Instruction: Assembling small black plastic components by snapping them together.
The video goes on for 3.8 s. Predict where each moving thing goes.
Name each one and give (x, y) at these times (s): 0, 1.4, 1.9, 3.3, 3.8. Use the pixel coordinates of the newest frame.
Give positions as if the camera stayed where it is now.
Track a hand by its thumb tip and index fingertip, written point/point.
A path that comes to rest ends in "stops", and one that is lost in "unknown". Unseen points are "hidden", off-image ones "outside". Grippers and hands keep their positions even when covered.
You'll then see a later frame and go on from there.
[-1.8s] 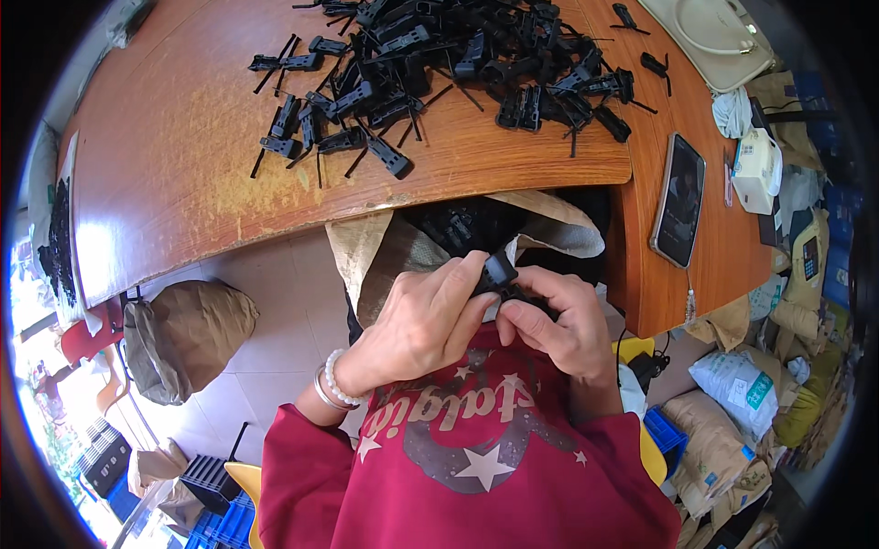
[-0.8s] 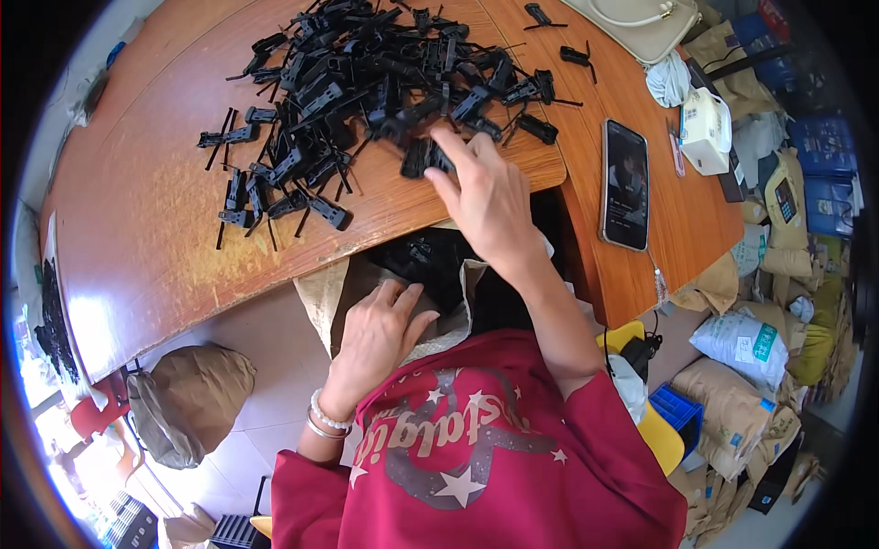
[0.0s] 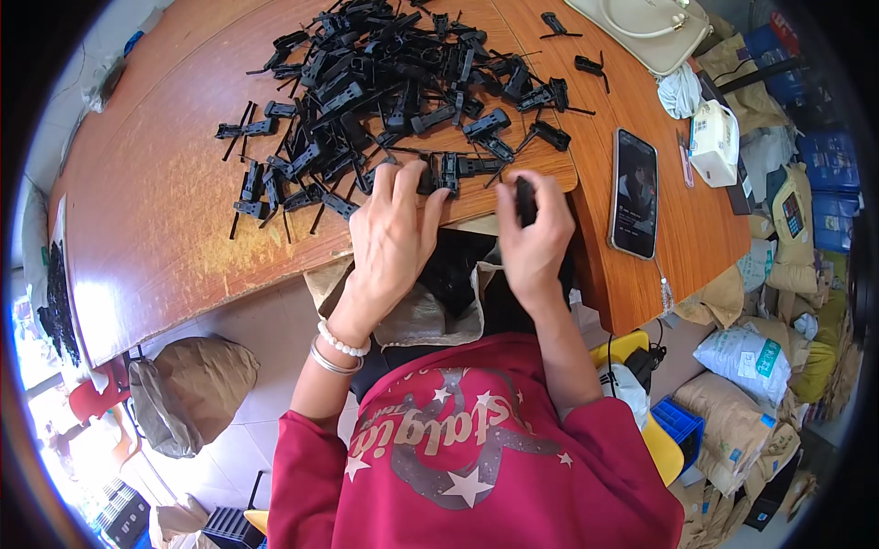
small black plastic insert piece: (525, 200) (497, 271) (491, 264) (462, 308) (540, 171)
black plastic clip: (376, 178) (446, 286) (438, 271) (423, 290) hidden
left hand: (443, 194)/(425, 169) (446, 298)/(461, 281) (433, 314)/(432, 250) (427, 312)/(420, 275) (435, 314)/(422, 274)
right hand: (504, 188)/(516, 179) (454, 306)/(447, 275) (452, 272)/(453, 258) (441, 327)/(436, 318) (514, 168)/(536, 188)

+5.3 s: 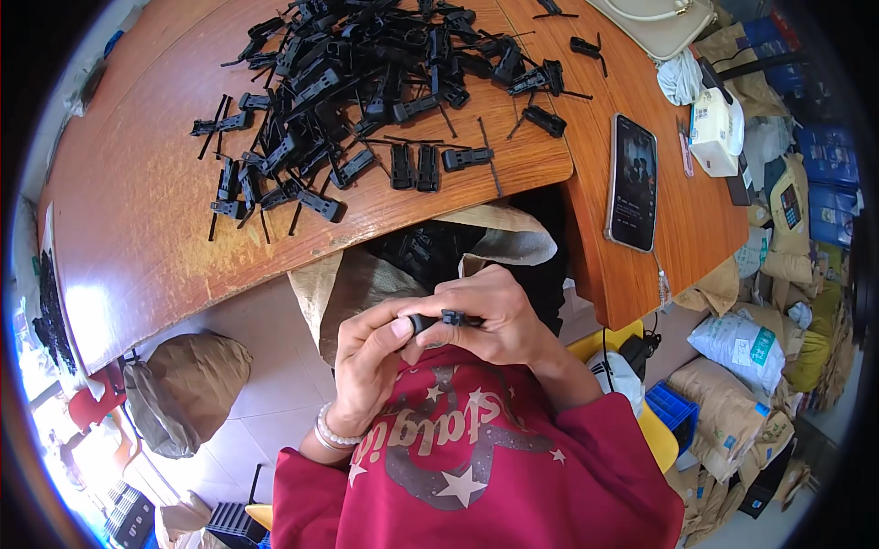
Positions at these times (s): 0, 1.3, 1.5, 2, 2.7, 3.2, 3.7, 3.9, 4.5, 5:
small black plastic insert piece: (461, 318) (463, 313) (467, 313) (457, 274) (485, 271) (475, 298) (473, 305) (474, 300) (482, 287) (485, 300)
black plastic clip: (419, 324) (417, 297) (419, 299) (390, 280) hidden hidden hidden hidden hidden hidden
black plastic clip: (466, 158) (466, 158) (466, 158) (466, 158) (444, 266) (438, 275) (428, 286) (430, 282) (431, 299) (431, 292)
left hand: (402, 323)/(430, 304) (428, 320)/(426, 278) (429, 323)/(426, 281) (406, 303)/(400, 274) (454, 320)/(432, 248) (445, 303)/(432, 262) (432, 309)/(427, 259) (429, 309)/(429, 257) (437, 327)/(443, 259) (437, 316)/(436, 264)
right hand: (425, 339)/(409, 310) (446, 323)/(439, 311) (447, 326)/(440, 313) (454, 269)/(452, 247) (449, 296)/(452, 279) (468, 293)/(459, 294) (446, 310)/(450, 293) (442, 309)/(449, 296) (445, 297)/(462, 288) (468, 299)/(466, 303)

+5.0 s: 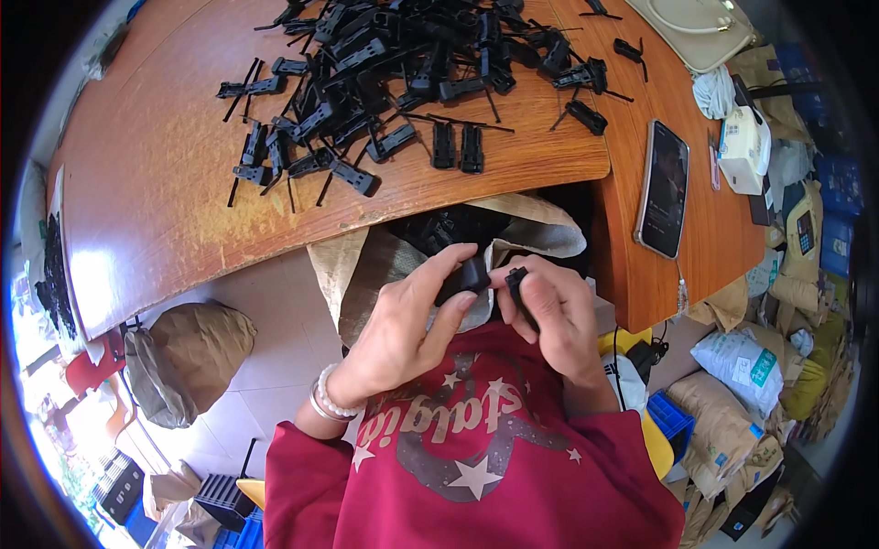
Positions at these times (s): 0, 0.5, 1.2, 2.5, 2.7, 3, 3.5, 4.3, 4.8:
small black plastic insert piece: (519, 290) (503, 304) (607, 142) (504, 314) (519, 292) (515, 267) (501, 302) (497, 155) (541, 262)
black plastic clip: (586, 117) (586, 117) (587, 122) (478, 313) (480, 293) (481, 293) (468, 276) hidden hidden
black plastic clip: (471, 148) (471, 148) (471, 148) (471, 148) (471, 148) (471, 148) (471, 148) (471, 148) (490, 278)
left hand: (467, 302)/(472, 248) (461, 299)/(471, 253) (443, 294)/(443, 260) (458, 308)/(485, 294) (466, 311)/(464, 251) (467, 304)/(467, 260) (464, 302)/(468, 259) (436, 307)/(427, 262) (465, 316)/(478, 248)
right hand: (504, 287)/(498, 291) (482, 312)/(473, 299) (585, 139)/(607, 133) (475, 331)/(469, 301) (477, 304)/(479, 284) (474, 276)/(484, 278) (486, 311)/(476, 304) (470, 170)/(503, 132) (499, 301)/(494, 268)

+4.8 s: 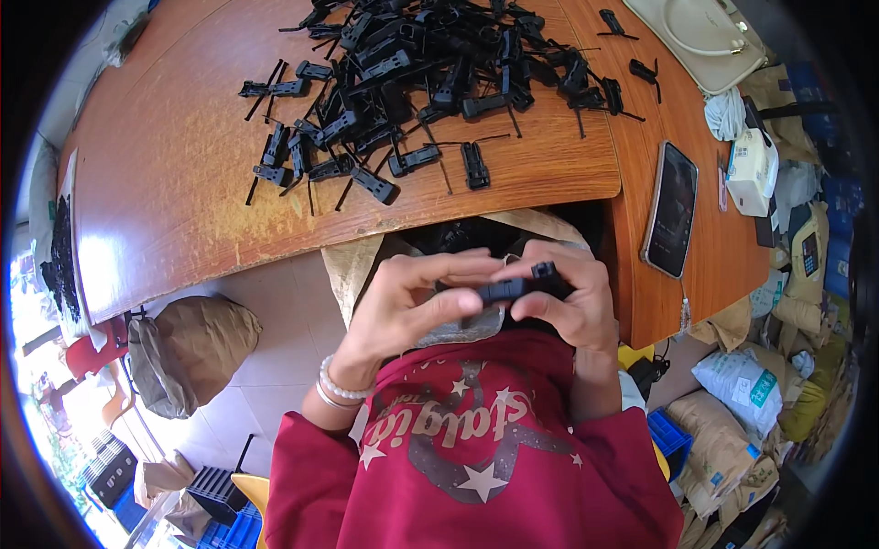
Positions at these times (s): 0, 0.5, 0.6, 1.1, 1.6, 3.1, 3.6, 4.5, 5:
small black plastic insert piece: (549, 277) (541, 302) (538, 304) (544, 259) (515, 300) (543, 303) (524, 329) (520, 288) (501, 306)
black plastic clip: (500, 290) (496, 315) (495, 315) (496, 274) (472, 278) hidden hidden hidden hidden
black plastic clip: (475, 165) (475, 165) (475, 165) (475, 165) (475, 165) (510, 311) (504, 329) (493, 302) (478, 303)
left hand: (474, 325)/(490, 260) (493, 327)/(501, 310) (494, 326)/(502, 312) (487, 326)/(493, 250) (471, 303)/(477, 261) (462, 350)/(474, 300) (477, 341)/(480, 338) (475, 318)/(473, 273) (466, 315)/(470, 287)
right hand: (508, 312)/(504, 281) (498, 338)/(491, 299) (496, 339)/(488, 300) (506, 269)/(514, 271) (500, 309)/(489, 296) (489, 345)/(484, 296) (478, 358)/(470, 327) (489, 283)/(505, 305) (471, 297)/(485, 307)

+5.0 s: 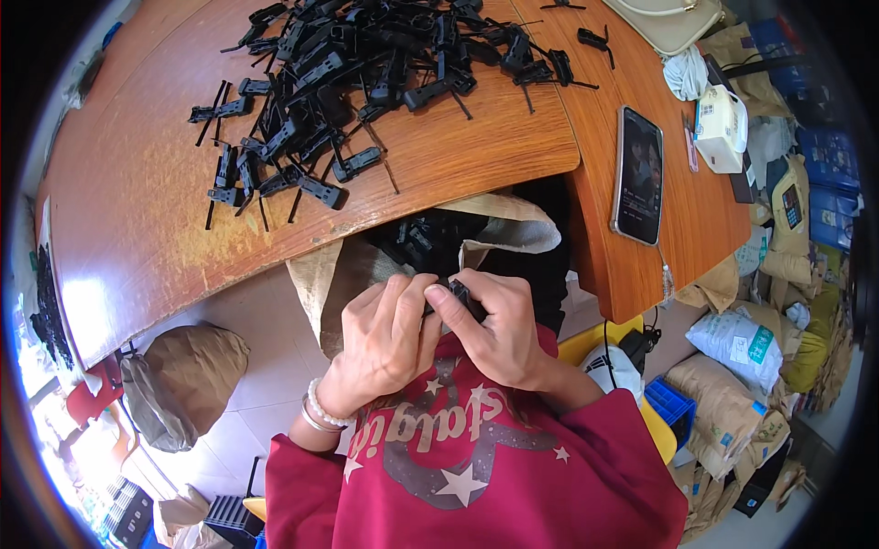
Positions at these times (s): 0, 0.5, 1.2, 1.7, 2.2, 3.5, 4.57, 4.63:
small black plastic insert piece: (466, 298) (463, 295) (430, 237) (468, 233) (459, 280) (475, 279) (423, 254) (426, 242)
black plastic clip: (434, 298) (428, 272) (385, 262) hidden hidden hidden hidden hidden
black plastic clip: (357, 163) (357, 163) (357, 163) (406, 232) (426, 260) (433, 268) hidden hidden
black plastic clip: (324, 192) (324, 192) (324, 192) (324, 192) (324, 192) (324, 192) (335, 198) (348, 207)
left hand: (434, 311)/(431, 282) (426, 296)/(425, 251) (391, 294)/(383, 260) (427, 280)/(391, 211) (430, 285)/(424, 239) (438, 294)/(439, 244) (309, 224)/(299, 228) (322, 232)/(311, 238)
right hand: (432, 292)/(450, 301) (448, 305)/(437, 289) (399, 243)/(395, 207) (427, 244)/(425, 221) (453, 285)/(456, 278) (468, 293)/(453, 282) (406, 275)/(404, 252) (403, 257)/(405, 234)

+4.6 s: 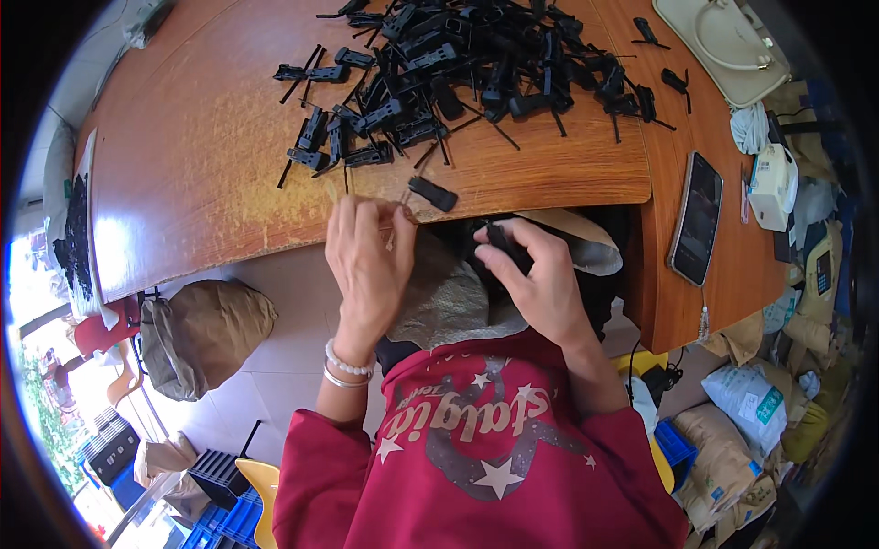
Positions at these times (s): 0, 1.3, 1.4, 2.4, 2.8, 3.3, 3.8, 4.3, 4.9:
small black plastic insert piece: (504, 243) (541, 293) (545, 289) (543, 305) (540, 296) (546, 266) (553, 230) (579, 231) (546, 311)
black plastic clip: (433, 194) (517, 282) (521, 279) (512, 280) (510, 277) hidden hidden hidden hidden
black plastic clip: (368, 155) (368, 155) (368, 155) (368, 155) (368, 155) (386, 152) (432, 185) stops
black plastic clip: (313, 129) (313, 129) (313, 129) (313, 129) (313, 129) (343, 137) (380, 148) (384, 150) (388, 153)
left hand: (400, 213)/(389, 217) (485, 288)/(507, 267) (488, 288)/(503, 252) (506, 301)/(515, 259) (504, 296)/(509, 251) (379, 137)/(371, 103) (371, 161)/(377, 141) (459, 170)/(450, 146) (498, 338)/(509, 309)
right hand: (481, 253)/(485, 231) (506, 301)/(510, 275) (511, 294)/(516, 274) (528, 318)/(518, 298) (519, 308)/(506, 288) (522, 270)/(527, 254) (516, 219)/(526, 215) (537, 219)/(539, 209) (509, 345)/(493, 317)

